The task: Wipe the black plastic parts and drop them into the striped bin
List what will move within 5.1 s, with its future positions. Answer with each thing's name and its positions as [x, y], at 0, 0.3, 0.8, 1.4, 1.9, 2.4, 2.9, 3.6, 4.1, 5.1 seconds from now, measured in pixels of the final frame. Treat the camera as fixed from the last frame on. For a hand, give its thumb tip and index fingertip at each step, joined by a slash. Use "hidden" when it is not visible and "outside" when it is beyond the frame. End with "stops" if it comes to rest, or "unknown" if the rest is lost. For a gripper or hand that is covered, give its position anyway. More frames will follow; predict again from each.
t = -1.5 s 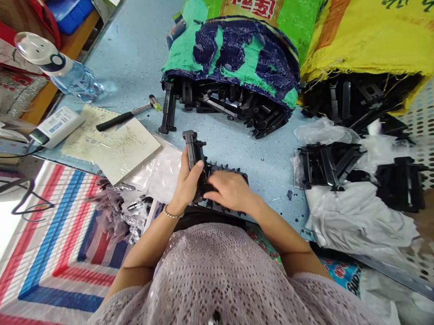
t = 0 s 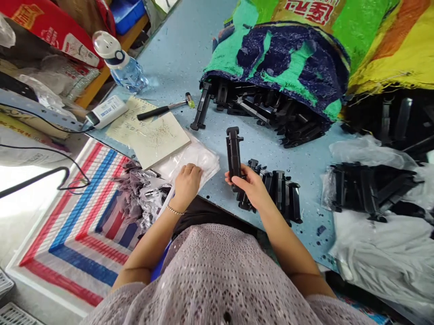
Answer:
black plastic part: [234, 157] [215, 161] [210, 162] [203, 170] [139, 198] hidden hidden hidden hidden hidden
black plastic part: [252, 172] [252, 172] [252, 172] [252, 172] [252, 172] [248, 184] [234, 169] [196, 184] [197, 172] hidden
black plastic part: [267, 185] [267, 185] [267, 185] [267, 185] [267, 185] [267, 185] [267, 185] [267, 185] [267, 185] [258, 187]
clear plastic bag: [200, 165] [194, 174] [190, 170] [196, 170] [141, 203] hidden hidden hidden hidden hidden
left hand: [203, 172]/[200, 173] [196, 167]/[195, 170] [175, 167]/[184, 161] [199, 200]/[216, 185] [140, 193]/[141, 193] [161, 186]/[158, 194] [195, 170]/[191, 172] [175, 172]/[186, 154] [199, 202]/[213, 184] [163, 193]/[159, 200]
right hand: [233, 178]/[232, 167] [218, 178]/[212, 175] [214, 175]/[212, 174] [205, 186]/[201, 188] [221, 193]/[215, 185] [249, 193]/[253, 197] [240, 180]/[237, 184] [211, 187]/[207, 194] [205, 180]/[203, 186] [253, 190]/[253, 194]

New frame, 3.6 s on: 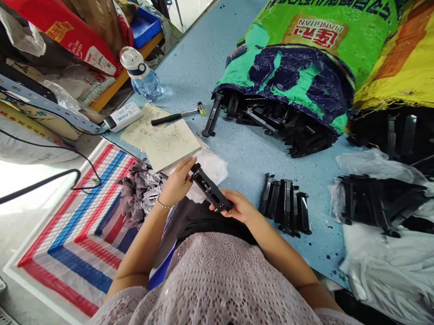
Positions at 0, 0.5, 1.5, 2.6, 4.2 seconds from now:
black plastic part: [210, 188] [213, 176] hidden hidden hidden
black plastic part: [270, 196] [270, 196] [268, 195] [223, 173] hidden
left hand: [187, 176]/[198, 159] [211, 207]/[226, 189] [172, 197]/[166, 203] [188, 176]/[198, 169] unknown
right hand: [223, 192]/[217, 199] [216, 185]/[213, 191] [263, 198]/[262, 202] [223, 179]/[223, 182] [267, 201]/[265, 200]

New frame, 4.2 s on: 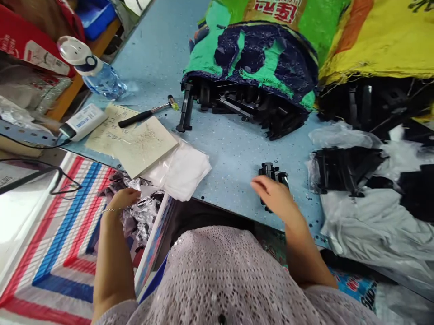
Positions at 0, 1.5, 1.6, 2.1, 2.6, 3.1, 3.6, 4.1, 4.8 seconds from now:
black plastic part: [268, 181] [191, 178] [191, 172] [125, 215] [132, 205] hidden hidden hidden hidden
black plastic part: [283, 183] [283, 183] [283, 183] [283, 183] [246, 177] [218, 172] [213, 159] [197, 161] [198, 164]
clear plastic bag: [186, 172] [185, 170] [189, 173] [134, 223] [140, 211] hidden hidden hidden hidden
right hand: [250, 187]/[249, 185] [201, 176]/[198, 173] [205, 174]/[201, 170] [241, 198]/[231, 190] unknown

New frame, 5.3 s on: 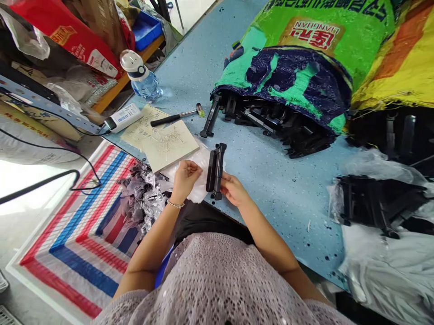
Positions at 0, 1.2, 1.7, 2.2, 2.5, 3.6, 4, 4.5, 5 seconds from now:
black plastic part: [216, 171] [214, 180] [131, 196] hidden hidden hidden hidden hidden hidden
black plastic part: [211, 116] [211, 116] [211, 116] [211, 116] [211, 116] [233, 163] [254, 193] [289, 199] [289, 199]
black plastic part: hidden hidden hidden hidden hidden hidden [294, 124] [258, 165] [241, 165]
clear plastic bag: [198, 179] [202, 179] [140, 202] hidden hidden hidden hidden hidden hidden
left hand: [201, 171]/[195, 167] [209, 202]/[225, 188] [136, 198]/[141, 195] [156, 189]/[154, 188] [191, 164]/[197, 158] unknown
right hand: [215, 180]/[213, 178] [218, 191]/[219, 182] [203, 203]/[202, 203] [223, 192]/[221, 192] [229, 182]/[228, 183] [234, 181]/[238, 190] [286, 127]/[287, 122] [260, 164]/[256, 163] [235, 187]/[239, 192]

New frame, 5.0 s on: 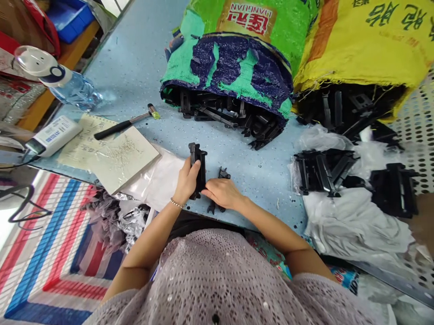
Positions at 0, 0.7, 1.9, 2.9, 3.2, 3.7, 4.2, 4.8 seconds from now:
black plastic part: [197, 170] [241, 197] stops
black plastic part: hidden [196, 157] [218, 200] stops
black plastic part: hidden hidden [230, 136] [191, 173] [210, 190] hidden hidden [212, 189]
black plastic part: hidden hidden hidden hidden [262, 137] [211, 165] hidden hidden
left hand: [198, 162]/[200, 165] [196, 154]/[185, 143] [204, 174]/[199, 166] [192, 165]/[194, 171] [207, 183]/[199, 172] [215, 161]/[217, 158] [200, 169]/[203, 172] [200, 177]/[201, 170]
right hand: [203, 190]/[210, 192] [208, 166]/[210, 156] [220, 144]/[220, 139] [205, 186]/[210, 188] [259, 138]/[265, 127] [228, 196]/[217, 184] [205, 166]/[212, 172] [219, 188]/[220, 186]

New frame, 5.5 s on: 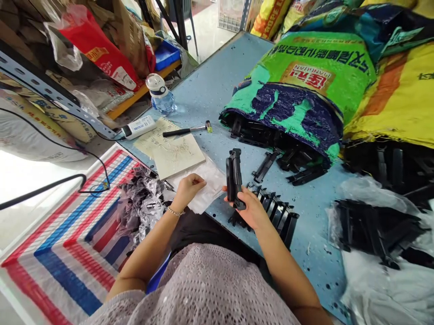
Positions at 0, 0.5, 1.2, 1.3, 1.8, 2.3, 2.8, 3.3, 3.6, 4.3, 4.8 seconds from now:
black plastic part: [254, 198] [254, 198] [254, 198] [254, 198] [254, 198] [254, 198] [254, 198] hidden hidden [258, 209] [251, 206]
black plastic part: hidden hidden hidden hidden [240, 210] [243, 204] [238, 195] [217, 195] [217, 191] [141, 199] hidden
black plastic part: [234, 179] [223, 179] [209, 194] [210, 184] [140, 208] hidden hidden hidden hidden hidden hidden
clear plastic bag: [206, 185] [200, 187] [202, 183] [203, 185] [142, 215] hidden hidden hidden hidden hidden hidden
clear plastic bag: hidden hidden hidden hidden [204, 186] [204, 186] [209, 187] [207, 188] [205, 185] [144, 205] hidden
left hand: [208, 183]/[203, 184] [187, 176]/[195, 175] [198, 203]/[214, 189] [206, 216]/[225, 202] [145, 208]/[146, 207] [178, 204]/[177, 209] [202, 182]/[201, 185] [193, 186]/[202, 171] [202, 205]/[218, 188] [144, 198]/[143, 200] [202, 196]/[202, 198]
right hand: [235, 192]/[228, 186] [226, 191]/[217, 190] [216, 196]/[206, 203] [210, 203]/[208, 201] [240, 191]/[237, 184] [252, 197]/[259, 203] [239, 200]/[238, 195] [220, 200]/[212, 203] [215, 197]/[209, 200] [262, 213]/[265, 218] [253, 216]/[258, 220]

